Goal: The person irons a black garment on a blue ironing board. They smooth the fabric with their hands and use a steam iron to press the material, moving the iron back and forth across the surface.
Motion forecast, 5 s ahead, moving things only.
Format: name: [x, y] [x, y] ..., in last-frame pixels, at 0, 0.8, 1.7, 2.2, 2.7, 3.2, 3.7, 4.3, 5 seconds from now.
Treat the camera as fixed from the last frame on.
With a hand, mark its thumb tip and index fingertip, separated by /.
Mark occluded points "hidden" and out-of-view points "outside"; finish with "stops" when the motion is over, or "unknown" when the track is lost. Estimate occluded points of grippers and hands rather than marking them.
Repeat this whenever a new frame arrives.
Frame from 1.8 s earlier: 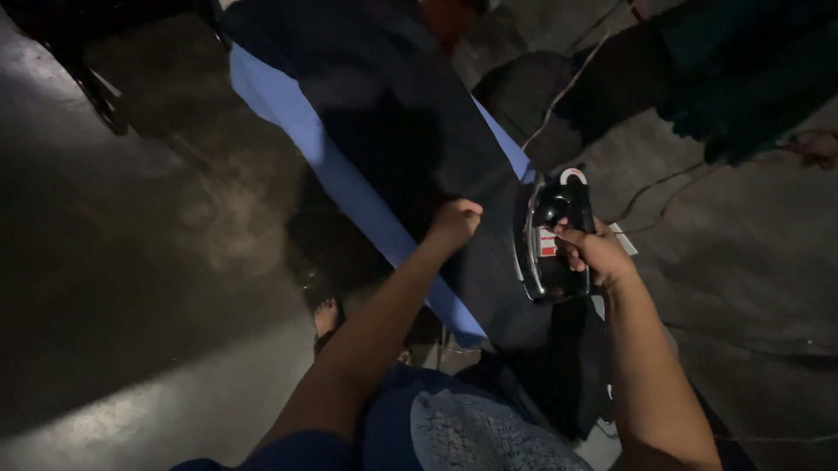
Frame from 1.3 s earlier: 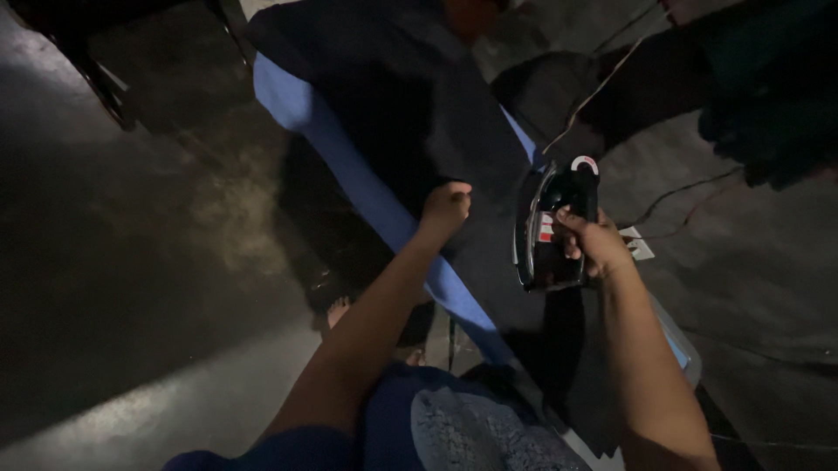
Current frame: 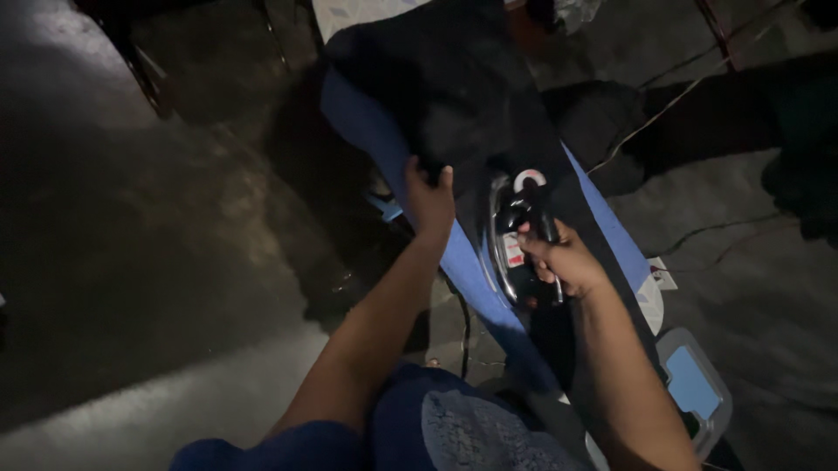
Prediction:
black and chrome iron: [522, 242] [503, 235] [555, 323] [528, 296] [519, 260] [555, 286] [554, 272] [565, 231] [619, 301]
black garment: [491, 164] [481, 143] [498, 190] [488, 189] [491, 184] [514, 196] stops
left hand: [448, 170]/[418, 160] [430, 156]/[423, 154] [435, 192]/[417, 184] [428, 202]/[412, 182] [440, 206]/[426, 181] [471, 212]/[466, 188] [489, 220]/[489, 199] [516, 252]/[514, 224] [501, 245]/[498, 219]
right hand: [521, 240]/[523, 230] [509, 242]/[507, 230] [565, 338]/[558, 319] [530, 301]/[525, 287] [519, 264]/[519, 255] [558, 285]/[555, 280] [570, 280]/[562, 267] [575, 231]/[570, 221] [637, 314]/[624, 299]

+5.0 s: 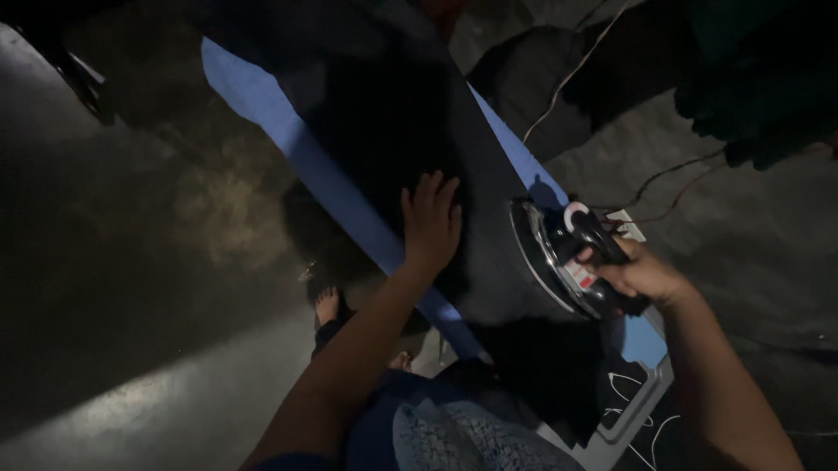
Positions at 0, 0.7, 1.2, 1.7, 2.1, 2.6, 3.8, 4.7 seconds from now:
black and chrome iron: [576, 259] [549, 307] [483, 230] [509, 253] [529, 206] [550, 237] [470, 222] [580, 264]
black garment: [426, 150] [426, 150] [426, 150] [426, 150] [426, 150] [426, 150] [426, 150] [443, 168]
left hand: [456, 208]/[452, 180] [454, 199]/[451, 171] [442, 187]/[434, 159] [448, 180]/[443, 152] [467, 201]/[460, 172] [484, 202]/[481, 176] [406, 177]/[394, 155] [485, 232]/[480, 235]
right hand: [594, 271]/[581, 257] [569, 328]/[556, 309] [477, 230]/[483, 223] [503, 249]/[509, 245] [530, 197]/[531, 204] [554, 230]/[559, 235] [470, 231]/[470, 218] [583, 251]/[585, 251]

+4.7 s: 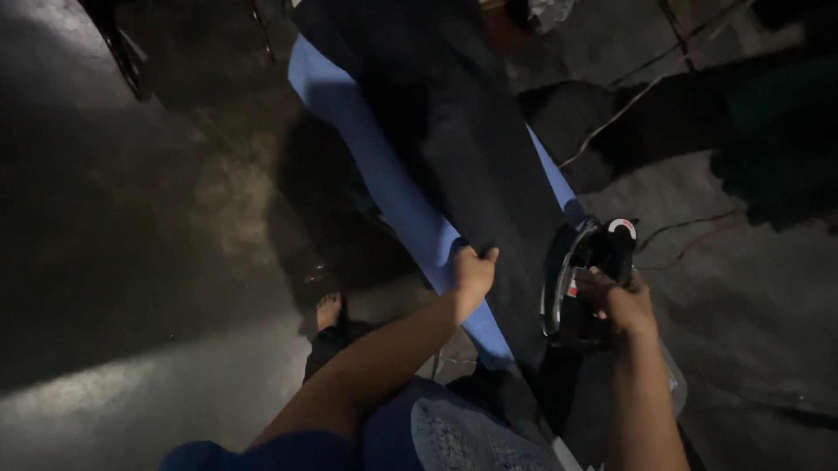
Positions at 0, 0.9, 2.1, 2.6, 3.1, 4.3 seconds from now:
black and chrome iron: [588, 283] [590, 280] [508, 242] stops
black garment: [478, 177] [517, 226] [519, 166] [504, 144] stops
left hand: [498, 245]/[491, 247] [483, 249]/[484, 259] [421, 145]/[417, 127] [428, 133]/[429, 132] [432, 125]/[423, 119] [441, 166]/[430, 171]
right hand: [593, 270]/[595, 270] [601, 286]/[607, 276] [508, 226]/[543, 200] [419, 142]/[444, 116] [459, 167]/[467, 171] [443, 184]/[439, 185]

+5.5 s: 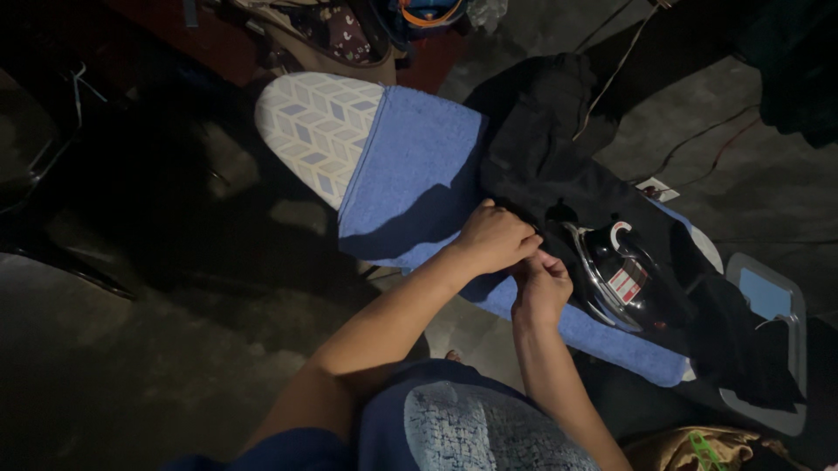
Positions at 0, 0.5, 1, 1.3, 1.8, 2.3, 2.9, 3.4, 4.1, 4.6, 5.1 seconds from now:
black and chrome iron: [622, 275] [622, 275] [622, 275] [622, 275] [622, 275] [622, 275] [622, 275] [622, 275] [595, 276] [613, 283] [613, 283]
black garment: [602, 203] [602, 202] [603, 202] [602, 204] [593, 202] [583, 209] [570, 211] [572, 197] [576, 199] [588, 190] [578, 188]
left hand: [537, 239]/[523, 245] [537, 238]/[522, 243] [533, 239]/[519, 244] [531, 238]/[518, 243] [521, 237]/[509, 238] [485, 235]/[475, 236] [461, 198]/[461, 199] [433, 216]/[399, 205] [447, 210]/[417, 196] [478, 194]/[479, 175] [448, 209]/[428, 176]
right hand: [533, 247]/[534, 249] [529, 243]/[520, 238] [523, 245]/[514, 240] [522, 245]/[521, 248] [520, 249]/[521, 261] [518, 276]/[517, 286] [492, 285]/[498, 287] [597, 257]/[615, 240] [582, 271]/[580, 262] [560, 245]/[576, 206] [487, 215]/[494, 199]

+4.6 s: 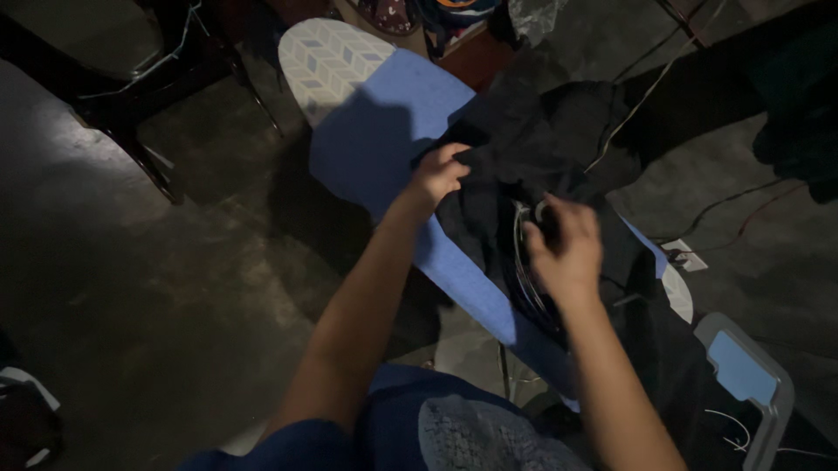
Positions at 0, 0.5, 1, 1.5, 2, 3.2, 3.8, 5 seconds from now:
black and chrome iron: [545, 268] [545, 268] [545, 268] [549, 262] [520, 239] [472, 221] [489, 221] [489, 266]
black garment: [576, 190] [567, 187] [561, 196] [561, 193] [566, 200] [561, 205] [559, 198] [556, 220]
left hand: [466, 166]/[475, 152] [439, 180]/[429, 144] [412, 173]/[405, 181] [442, 174]/[426, 156] [422, 178]/[408, 180] [422, 180]/[413, 180] [420, 186]/[410, 175] [410, 181]/[408, 180]
right hand: [527, 230]/[551, 194] [470, 190]/[480, 176] [449, 221]/[465, 202] [556, 271]/[566, 274] [531, 245]/[538, 249] [492, 233]/[497, 225] [505, 224]/[513, 220] [508, 281]/[507, 268]

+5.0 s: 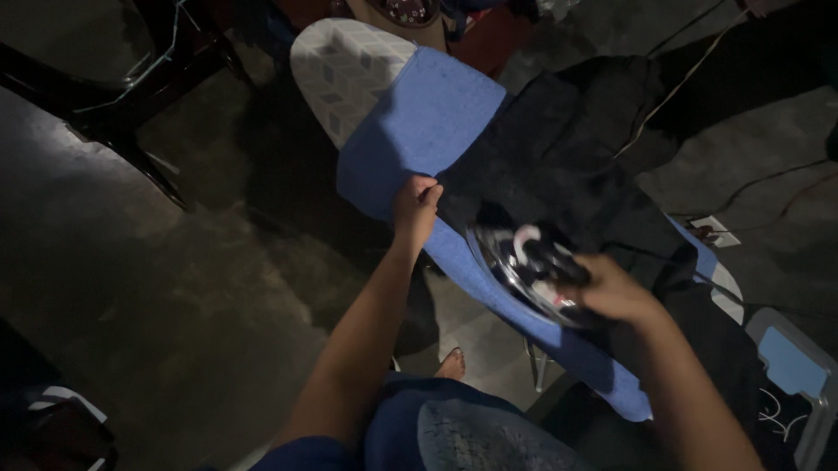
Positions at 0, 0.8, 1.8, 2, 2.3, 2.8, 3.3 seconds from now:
black and chrome iron: [534, 275] [522, 263] [584, 270] [594, 274] [528, 199] [574, 318] [549, 268]
black garment: [596, 216] [598, 219] [596, 198] [598, 197] [620, 212] [594, 220] [598, 204]
left hand: [439, 185]/[435, 184] [434, 182]/[433, 176] [444, 185]/[432, 171] [445, 186]/[434, 171] [445, 185]/[433, 171] [450, 186]/[438, 172] [469, 159]/[445, 153]
right hand: [551, 286]/[548, 271] [536, 275]/[545, 263] [595, 272]/[603, 271] [604, 275]/[608, 271] [537, 204]/[541, 196] [589, 330]/[587, 323] [564, 277]/[564, 270]

